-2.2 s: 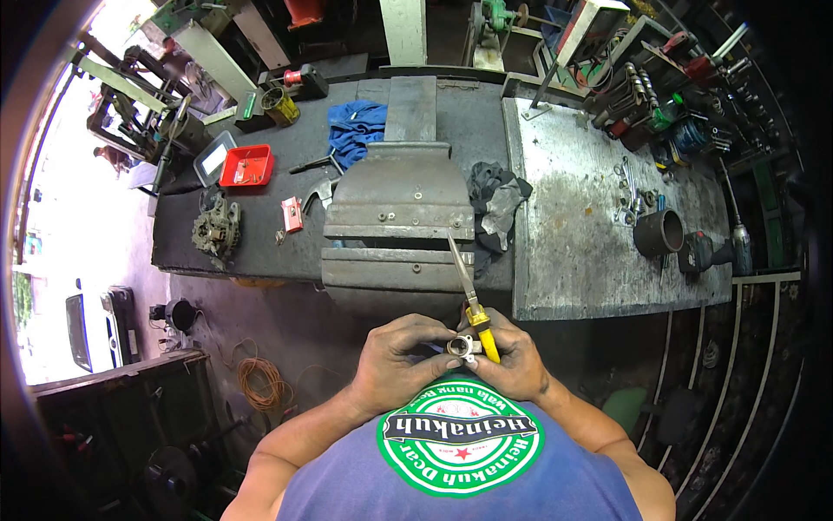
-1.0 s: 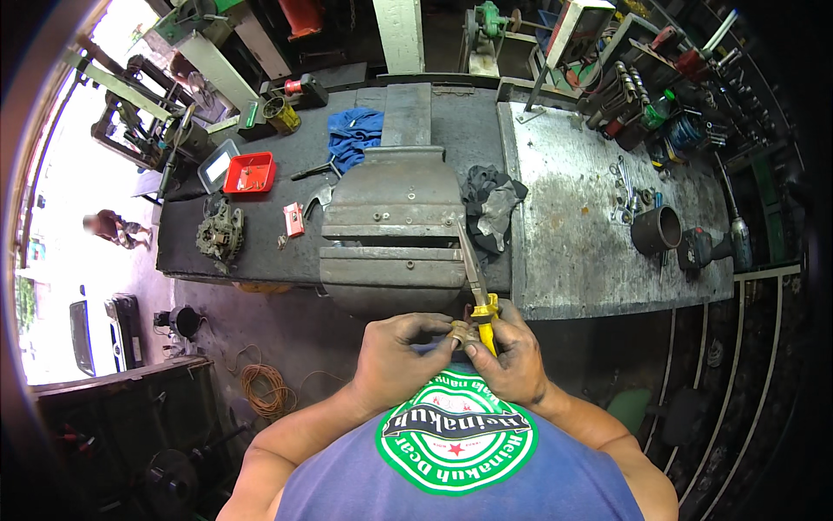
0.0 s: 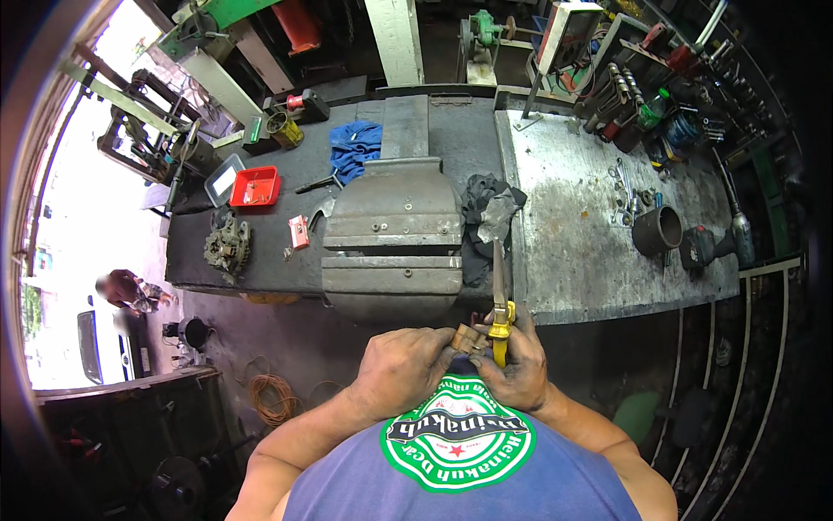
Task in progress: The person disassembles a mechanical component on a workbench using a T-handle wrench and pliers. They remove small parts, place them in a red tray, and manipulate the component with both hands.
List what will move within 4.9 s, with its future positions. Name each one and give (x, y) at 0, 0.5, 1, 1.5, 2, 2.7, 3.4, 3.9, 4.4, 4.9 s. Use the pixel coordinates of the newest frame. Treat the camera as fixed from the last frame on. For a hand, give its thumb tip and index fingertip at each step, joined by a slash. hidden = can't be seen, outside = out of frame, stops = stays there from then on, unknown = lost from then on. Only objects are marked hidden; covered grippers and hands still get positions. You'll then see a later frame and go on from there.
yellow-handled needle-nose pliers: (501, 315) (482, 297) (492, 324) (528, 347) (577, 369) (556, 325) (552, 348) (567, 304) (553, 343) (573, 360)
small metal brush holder: (469, 340) (468, 332) (407, 305) (468, 337) (525, 367) (483, 328) (490, 341) (475, 326) (498, 338) (521, 358)
left hand: (453, 351)/(450, 336) (465, 353)/(465, 304) (416, 324)/(409, 284) (473, 357)/(480, 318) (547, 389)/(532, 359) (450, 318)/(491, 320) (491, 321)/(489, 334) (431, 308)/(489, 304) (496, 340)/(504, 334) (521, 344)/(527, 352)
right hand: (473, 356)/(479, 326) (482, 345)/(459, 320) (517, 357)/(508, 346) (550, 373)/(537, 362) (598, 390)/(585, 383) (583, 341)/(574, 327) (573, 369)/(567, 359) (587, 331)/(583, 318) (577, 364)/(566, 354) (594, 379)/(585, 375)

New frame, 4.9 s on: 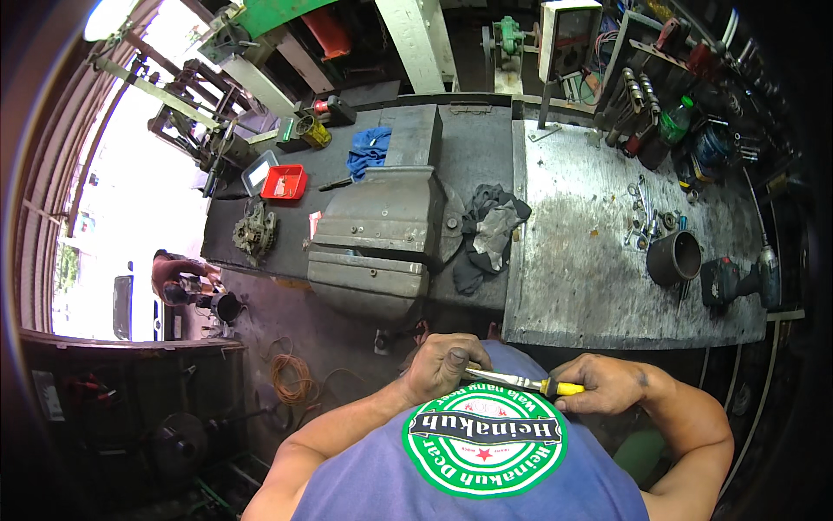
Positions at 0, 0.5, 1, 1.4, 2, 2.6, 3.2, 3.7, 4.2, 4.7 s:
yellow-handled needle-nose pliers: (536, 386) (569, 311) (526, 320) (522, 321) (565, 287) (531, 322) (547, 311) (526, 337) (529, 338) (524, 349)
small metal brush holder: (469, 371) (434, 330) (454, 331) (457, 326) (454, 315) (463, 322) (455, 313) (452, 313) (454, 314) (457, 329)
left hand: (459, 356)/(485, 367) (390, 298)/(457, 297) (423, 288)/(474, 310) (437, 288)/(475, 312) (452, 320)/(474, 316) (469, 327)/(484, 329) (462, 329)/(466, 300) (463, 329)/(465, 297) (467, 330)/(470, 297) (466, 342)/(471, 312)
right hand: (552, 411)/(548, 404) (581, 346)/(576, 331) (561, 350)/(556, 326) (559, 348)/(557, 328) (587, 320)/(579, 294) (563, 355)/(560, 332) (569, 338)/(558, 316) (558, 366)/(548, 350) (556, 369)/(551, 353) (537, 375)/(541, 358)

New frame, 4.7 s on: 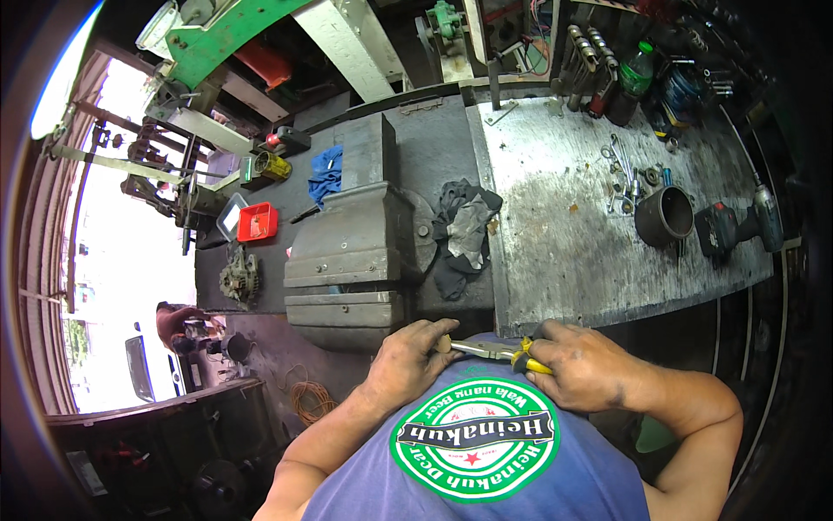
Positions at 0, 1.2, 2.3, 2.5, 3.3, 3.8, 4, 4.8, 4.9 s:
yellow-handled needle-nose pliers: (513, 354) (530, 315) (523, 338) (514, 344) (538, 340) (536, 270) (521, 247) (485, 284) (485, 284)
small metal brush holder: (442, 344) (433, 341) (435, 355) (440, 356) (447, 354) (441, 349) (409, 357) (272, 449) (267, 447)
left hand: (454, 355)/(453, 325) (449, 350)/(442, 320) (450, 372)/(447, 338) (455, 375)/(453, 336) (459, 372)/(461, 341) (458, 365)/(453, 337) (421, 365)/(417, 342) (274, 449)/(267, 444) (269, 448)/(260, 440)
right hand: (530, 380)/(533, 359) (550, 338)/(542, 319) (564, 360)/(552, 337) (555, 367)/(554, 342) (574, 355)/(567, 341) (545, 293)/(550, 282) (527, 268)/(524, 248) (295, 316)/(296, 302) (298, 290)/(299, 274)

